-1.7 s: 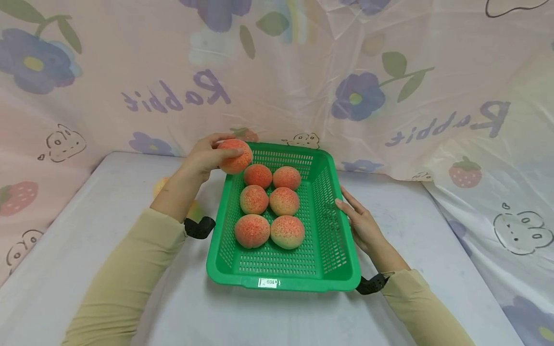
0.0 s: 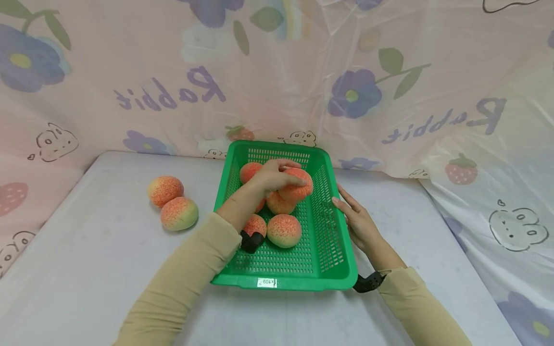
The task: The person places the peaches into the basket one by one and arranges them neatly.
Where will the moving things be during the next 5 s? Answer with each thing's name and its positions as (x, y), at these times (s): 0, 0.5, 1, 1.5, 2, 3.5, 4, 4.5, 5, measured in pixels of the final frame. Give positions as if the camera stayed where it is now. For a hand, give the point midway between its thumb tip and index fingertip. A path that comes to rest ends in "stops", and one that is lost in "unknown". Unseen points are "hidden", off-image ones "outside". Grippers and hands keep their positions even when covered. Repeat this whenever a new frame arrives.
red-yellow peach: (295, 185) (309, 211) stops
red-yellow peach: (165, 190) (165, 190) (165, 190) (165, 190) (165, 190) (165, 190) (161, 190) (160, 189) (151, 179)
left hand: (306, 174) (311, 179) (299, 174) (261, 159) (240, 155) (178, 168) (169, 177) (166, 177) (158, 164)

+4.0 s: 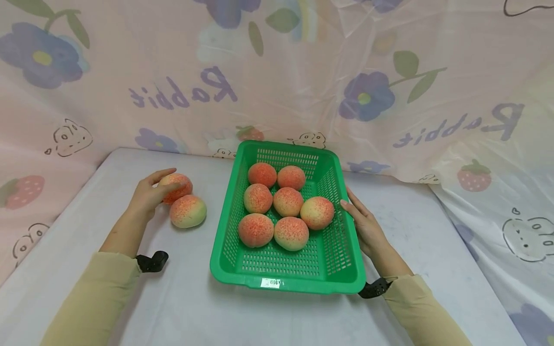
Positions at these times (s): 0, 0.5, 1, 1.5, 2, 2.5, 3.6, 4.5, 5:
red-yellow peach: (176, 187) (173, 187) (167, 176) (172, 176) (192, 175) (214, 179) (262, 194) (302, 203) (319, 220)
left hand: (180, 175) (176, 175) (169, 162) (173, 160) (195, 162) (220, 165) (273, 184) (320, 196) (334, 218)

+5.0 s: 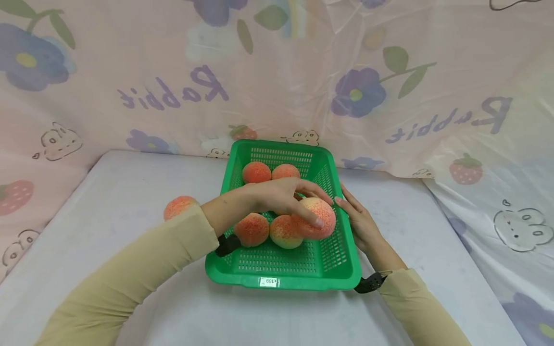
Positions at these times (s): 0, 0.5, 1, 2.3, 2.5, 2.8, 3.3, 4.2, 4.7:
red-yellow peach: (313, 218) (318, 237) (308, 258) stops
left hand: (328, 215) (334, 233) (331, 224) (251, 177) (240, 178) (226, 178) (207, 180) (189, 192) (191, 199)

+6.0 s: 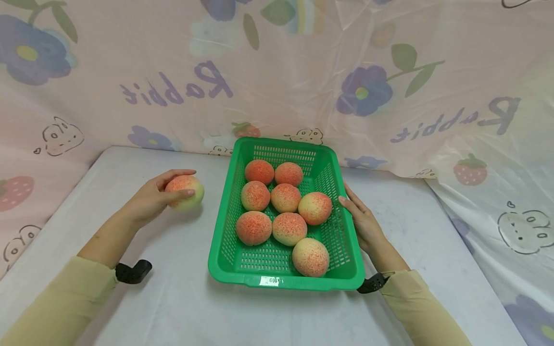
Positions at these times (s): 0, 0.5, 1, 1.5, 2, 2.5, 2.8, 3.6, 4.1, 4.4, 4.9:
red-green peach: (184, 192) (192, 184) (219, 187) (241, 197) (260, 219) (273, 240) (272, 246) (272, 256) stops
left hand: (195, 182) (204, 174) (232, 178) (257, 193) (280, 217) (295, 242) (296, 252) (294, 243) (276, 206) (260, 194) (239, 184)

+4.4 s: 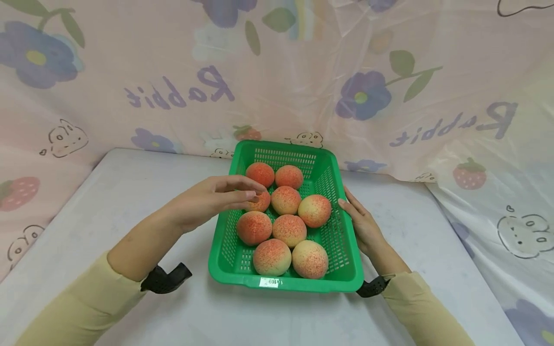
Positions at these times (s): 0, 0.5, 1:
left hand: (260, 195) (239, 185) (223, 177)

